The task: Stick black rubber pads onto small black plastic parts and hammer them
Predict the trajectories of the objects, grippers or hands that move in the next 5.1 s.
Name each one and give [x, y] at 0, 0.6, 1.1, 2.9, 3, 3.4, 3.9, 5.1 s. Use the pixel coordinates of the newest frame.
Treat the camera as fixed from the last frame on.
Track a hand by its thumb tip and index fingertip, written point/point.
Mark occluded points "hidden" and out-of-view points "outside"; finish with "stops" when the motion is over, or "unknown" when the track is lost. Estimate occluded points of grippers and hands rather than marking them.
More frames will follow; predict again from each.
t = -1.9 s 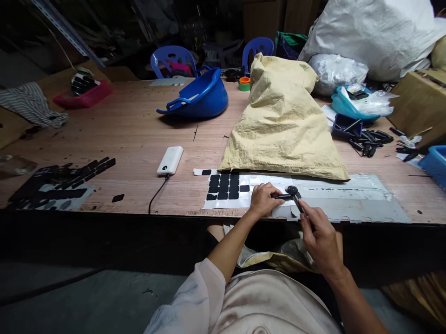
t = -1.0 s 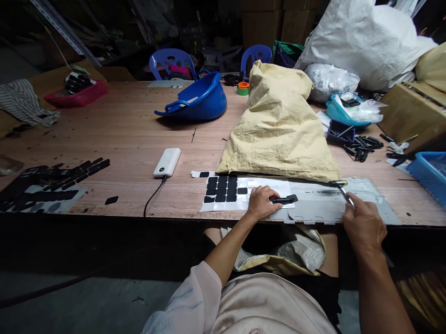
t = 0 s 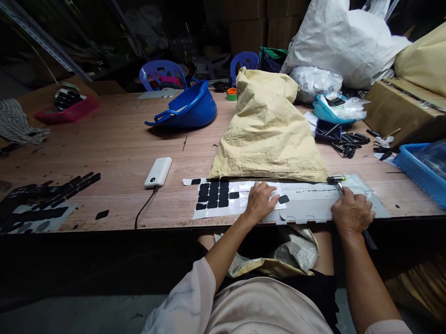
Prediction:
small metal hammer: [344, 193] [342, 193] [342, 193] [285, 213] [282, 217] [289, 217] [348, 190] [346, 191]
left hand: [277, 196]/[278, 192] [283, 177]/[290, 171] [287, 158]/[286, 161] [273, 209]/[273, 202] [273, 208]/[273, 202] [273, 208]/[273, 202] [273, 208]/[272, 203] [273, 170]/[271, 168]
right hand: [344, 196]/[343, 189] [341, 196]/[342, 188] [341, 196]/[343, 188] [289, 220]/[280, 205] [289, 221]/[278, 207] [295, 222]/[286, 207] [347, 194]/[347, 183] [345, 193]/[345, 185]

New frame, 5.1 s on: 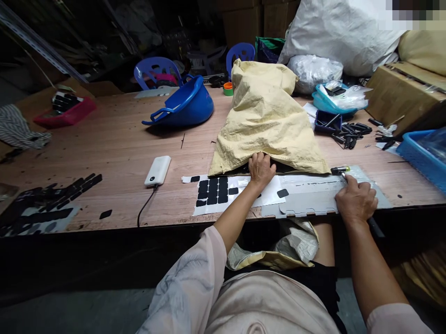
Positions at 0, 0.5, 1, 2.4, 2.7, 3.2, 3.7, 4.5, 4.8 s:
small metal hammer: [348, 183] [347, 183] [354, 183] [326, 191] [340, 187] stops
small black plastic part: hidden [266, 172] [268, 197] [270, 198] [270, 199] [275, 227] hidden hidden hidden
small black plastic part: hidden hidden [240, 177] [240, 177] [240, 177] [240, 177] [238, 176] [271, 196] [270, 197]
left hand: [272, 165]/[271, 162] [267, 175]/[266, 177] [268, 201]/[270, 194] [270, 202]/[271, 196] [270, 204]/[270, 197] [274, 230]/[275, 223] [242, 175]/[239, 179] [269, 202]/[268, 197] [268, 201]/[268, 197]
right hand: [347, 185]/[346, 176] [345, 186]/[346, 176] [348, 184]/[350, 173] [326, 196]/[325, 184] [340, 190]/[340, 181] stops

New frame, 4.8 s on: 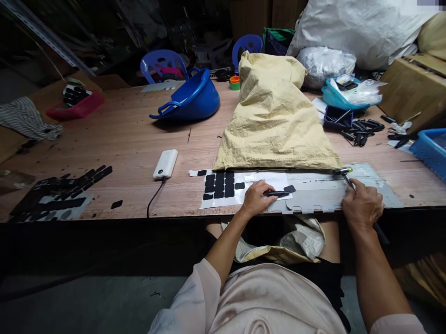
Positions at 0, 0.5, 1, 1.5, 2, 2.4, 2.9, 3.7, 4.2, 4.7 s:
small metal hammer: [351, 185] [298, 206] [295, 204] [313, 196] [353, 185] [353, 186] [352, 186] [352, 187] [352, 185] [337, 194]
small black plastic part: [277, 193] [275, 193] [275, 192] [276, 193] [278, 193] [280, 210] hidden hidden hidden hidden
small black plastic part: hidden hidden hidden hidden hidden hidden hidden [262, 169] [272, 192] [275, 195]
left hand: [275, 197]/[275, 193] [276, 197]/[277, 191] [276, 196]/[278, 192] [276, 197]/[277, 191] [276, 195]/[277, 192] [279, 212]/[280, 208] [262, 177]/[265, 178] [263, 172]/[262, 173] [274, 198]/[274, 192] [277, 199]/[275, 193]
right hand: [349, 189]/[351, 180] [299, 209]/[292, 197] [298, 209]/[289, 195] [315, 202]/[310, 187] [352, 189]/[351, 178] [350, 188]/[351, 179] [351, 188]/[350, 179] [350, 188]/[351, 179] [351, 188]/[351, 179] [335, 198]/[335, 185]

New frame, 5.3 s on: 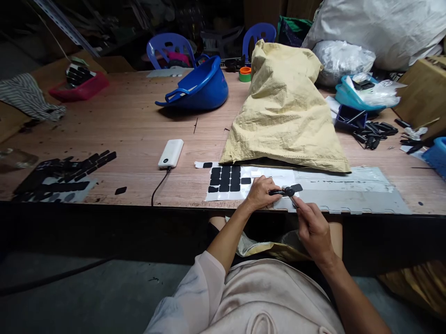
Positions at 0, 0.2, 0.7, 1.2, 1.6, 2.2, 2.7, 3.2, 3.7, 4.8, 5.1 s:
small metal hammer: [297, 206] [301, 204] [317, 198] [331, 191] [331, 192] [330, 191] [330, 190] [332, 190] [299, 205] [334, 191] [333, 188]
small black plastic part: [278, 192] [280, 191] [280, 192] [280, 193] [282, 204] hidden hidden hidden hidden hidden hidden
small black plastic part: hidden hidden hidden hidden hidden [278, 164] [275, 175] [282, 192] stops
left hand: [280, 196]/[282, 192] [280, 196]/[282, 192] [280, 196]/[281, 192] [281, 199]/[281, 192] [282, 209]/[283, 203] [282, 164]/[280, 167] [272, 182]/[272, 178] [279, 196]/[279, 191] stops
right hand: [300, 211]/[291, 196] [303, 210]/[295, 194] [318, 203]/[312, 188] [334, 194]/[330, 186] [333, 195]/[330, 185] [332, 196]/[329, 185] [332, 195]/[329, 184] [333, 194]/[332, 185] [301, 209]/[293, 196] [338, 192]/[333, 184] [336, 190]/[334, 183]

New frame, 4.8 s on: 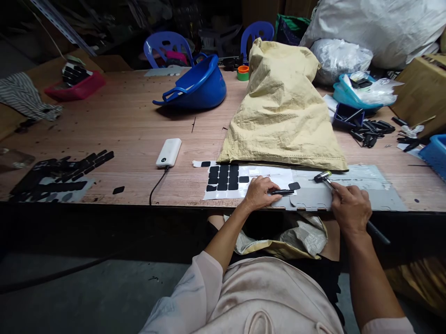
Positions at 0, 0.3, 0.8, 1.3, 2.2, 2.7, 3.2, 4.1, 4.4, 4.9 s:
small metal hammer: [332, 189] [331, 187] [331, 186] [330, 185] [331, 187] [332, 187] [298, 199] [319, 191] [327, 188] [326, 187]
small black plastic part: [281, 192] [280, 192] [282, 219] hidden hidden hidden hidden hidden hidden hidden
small black plastic part: hidden hidden hidden hidden [275, 187] [278, 190] [277, 189] [278, 190] [278, 189] [280, 204]
left hand: [279, 197]/[279, 191] [276, 196]/[277, 191] [278, 223]/[280, 216] [278, 169]/[280, 165] [273, 190]/[275, 187] [278, 193]/[277, 188] [278, 193]/[278, 189] [279, 193]/[278, 190] [279, 192]/[278, 190] [281, 207]/[281, 205]
right hand: [336, 190]/[331, 183] [333, 188]/[332, 182] [332, 189]/[333, 182] [331, 190]/[332, 182] [330, 188]/[332, 183] [331, 189]/[330, 182] [299, 202]/[291, 188] [320, 193]/[317, 182] [330, 189]/[326, 181] [329, 190]/[326, 181]

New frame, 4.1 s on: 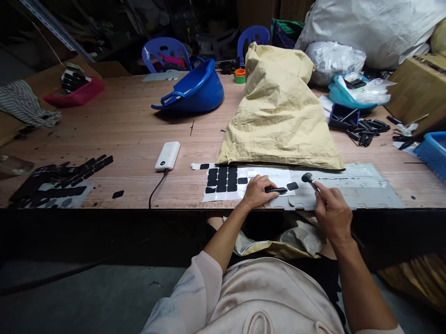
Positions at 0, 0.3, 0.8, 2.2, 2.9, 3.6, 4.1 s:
small metal hammer: [316, 190] [325, 186] [324, 185] [322, 187] [325, 185] [297, 198] [296, 200]
small black plastic part: [276, 190] [276, 189] [279, 204] hidden hidden hidden hidden
left hand: [277, 194]/[276, 190] [277, 192]/[276, 190] [280, 207]/[279, 205] [289, 165]/[284, 169] [278, 193]/[279, 188] stops
right hand: [318, 192]/[314, 181] [327, 188]/[324, 180] [326, 189]/[324, 180] [324, 189]/[322, 180] [324, 187]/[324, 182] [296, 202]/[289, 189] [299, 202]/[291, 190]

